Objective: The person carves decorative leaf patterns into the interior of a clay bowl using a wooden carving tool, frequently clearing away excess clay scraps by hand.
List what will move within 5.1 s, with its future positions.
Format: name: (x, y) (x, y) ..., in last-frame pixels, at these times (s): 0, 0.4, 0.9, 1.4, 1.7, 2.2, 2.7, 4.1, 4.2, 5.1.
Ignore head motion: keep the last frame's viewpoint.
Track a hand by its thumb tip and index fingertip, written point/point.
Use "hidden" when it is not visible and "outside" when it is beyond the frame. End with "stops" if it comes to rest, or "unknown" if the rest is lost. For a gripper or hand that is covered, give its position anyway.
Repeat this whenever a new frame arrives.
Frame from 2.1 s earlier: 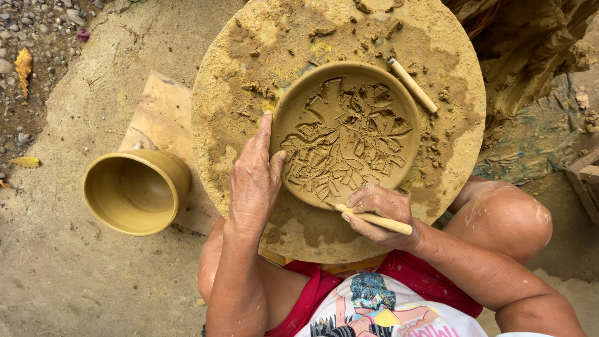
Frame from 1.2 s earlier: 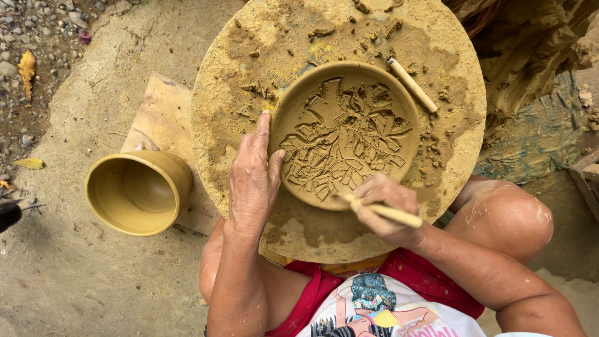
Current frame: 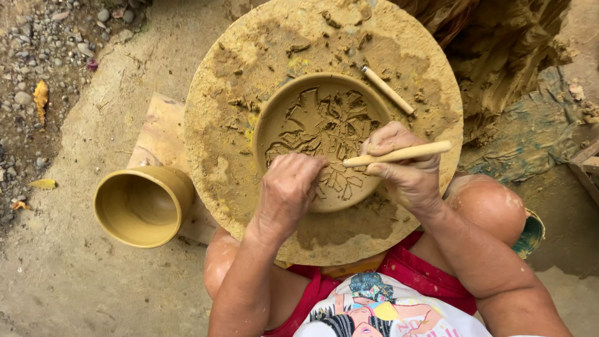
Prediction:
wooden carving tool: (395, 155) (348, 184) (350, 182) (347, 184) (346, 184) (347, 187) (353, 220) (343, 237) (364, 223) (355, 203)
left hand: (317, 168)/(318, 160) (260, 142)/(246, 119) (265, 150)/(254, 120) (264, 151)/(253, 120) (263, 152)/(252, 121) (263, 153)/(252, 123) (262, 155)/(251, 125) (266, 159)/(252, 127) (268, 157)/(253, 126) (250, 148)/(244, 136)
right hand: (371, 167)/(378, 155) (337, 186)/(336, 184) (339, 182)/(348, 183) (337, 185)/(346, 186) (338, 185)/(345, 186) (340, 187)/(348, 188) (338, 213)/(350, 213) (335, 235)/(347, 238) (345, 222)/(354, 222) (344, 201)/(350, 204)

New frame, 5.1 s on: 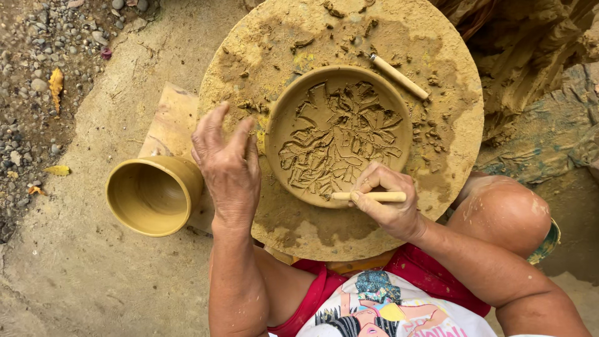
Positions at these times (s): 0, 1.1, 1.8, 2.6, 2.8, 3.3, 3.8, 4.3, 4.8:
wooden carving tool: (368, 197) (347, 226) (370, 192) (374, 183) (371, 182) (380, 154) (376, 171) (383, 153) (372, 152)
left hand: (262, 138)/(256, 126) (274, 149)/(263, 126) (278, 152)/(258, 126) (278, 146)/(270, 126) (268, 137)/(258, 119) (327, 164)/(320, 154) (269, 140)/(248, 111) (278, 144)/(261, 115) (285, 150)/(262, 114)
right hand: (356, 195)/(364, 198) (336, 220)/(348, 223) (358, 195)/(367, 193) (363, 186)/(370, 184) (363, 183)/(369, 182) (380, 159)/(375, 149) (370, 175)/(372, 168) (379, 160)/(382, 149) (363, 150)/(370, 146)

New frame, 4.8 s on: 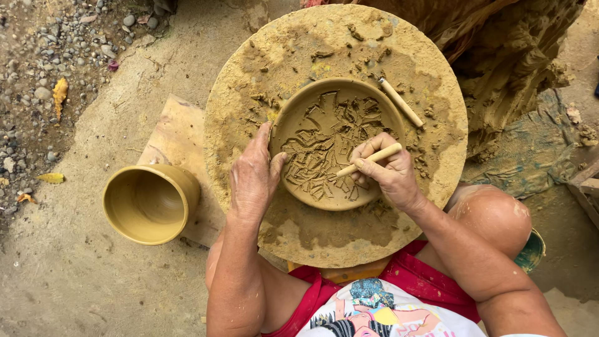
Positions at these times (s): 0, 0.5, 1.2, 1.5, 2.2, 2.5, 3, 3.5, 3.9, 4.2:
wooden carving tool: (368, 161) (364, 165) (340, 215) (338, 218) (335, 216) (339, 218) (342, 225) (369, 153) stops
right hand: (360, 158)/(366, 155) (355, 164)/(361, 167) (326, 214)/(339, 211) (324, 216)/(336, 214) (324, 215)/(334, 213) (327, 216)/(337, 213) (332, 223)/(342, 218) (366, 148)/(379, 137) (360, 149)/(375, 137) (359, 151)/(374, 138)

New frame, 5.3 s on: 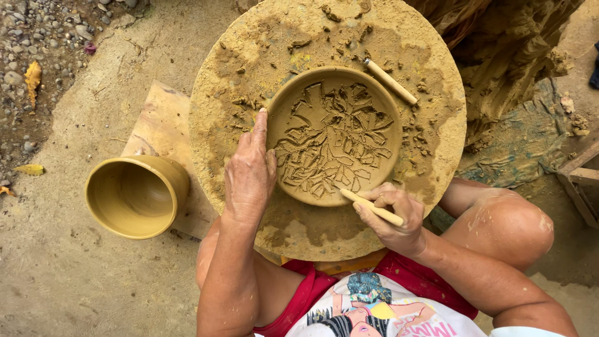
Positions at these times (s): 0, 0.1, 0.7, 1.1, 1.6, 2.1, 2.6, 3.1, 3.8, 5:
wooden carving tool: (371, 206) (368, 205) (384, 261) (390, 282) (488, 286) (532, 302) (509, 266) (503, 241) (454, 216) (487, 44)
round pottery wheel: (328, 124) (328, 124) (328, 124) (328, 124) (328, 124) (339, 74) (326, 85) (317, 93) (324, 96) (330, 108)
carved shallow clay bowl: (332, 136) (332, 136) (332, 136) (332, 136) (332, 136) (345, 63) (333, 71) (321, 82) (337, 101) (349, 118)
left hand: (272, 154)/(259, 111) (272, 152)/(255, 113) (340, 285)/(332, 262) (360, 301)/(356, 299) (329, 228)/(310, 215) (314, 179)/(291, 171) (304, 195)/(277, 187) (281, 216)/(273, 199) (263, 228)/(252, 212) (265, 100)/(248, 73)
right hand: (359, 203)/(378, 205) (358, 202)/(375, 205) (381, 265)/(386, 266) (394, 285)/(392, 279) (507, 292)/(488, 282) (539, 320)/(527, 295) (499, 282)/(502, 273) (499, 261)/(505, 240) (458, 230)/(462, 211) (466, 42)/(475, 37)

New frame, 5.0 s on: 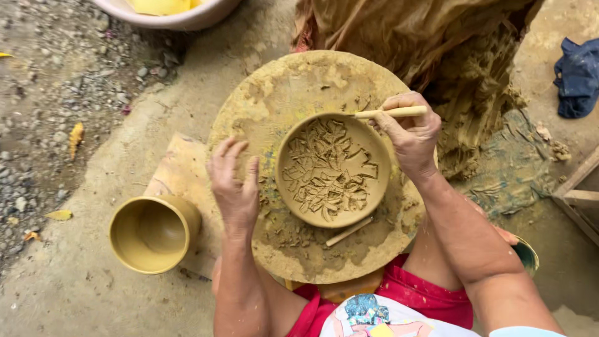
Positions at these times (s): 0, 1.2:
wooden carving tool: (389, 113) (360, 114)
right hand: (378, 114)/(382, 111) (350, 114)/(354, 115)

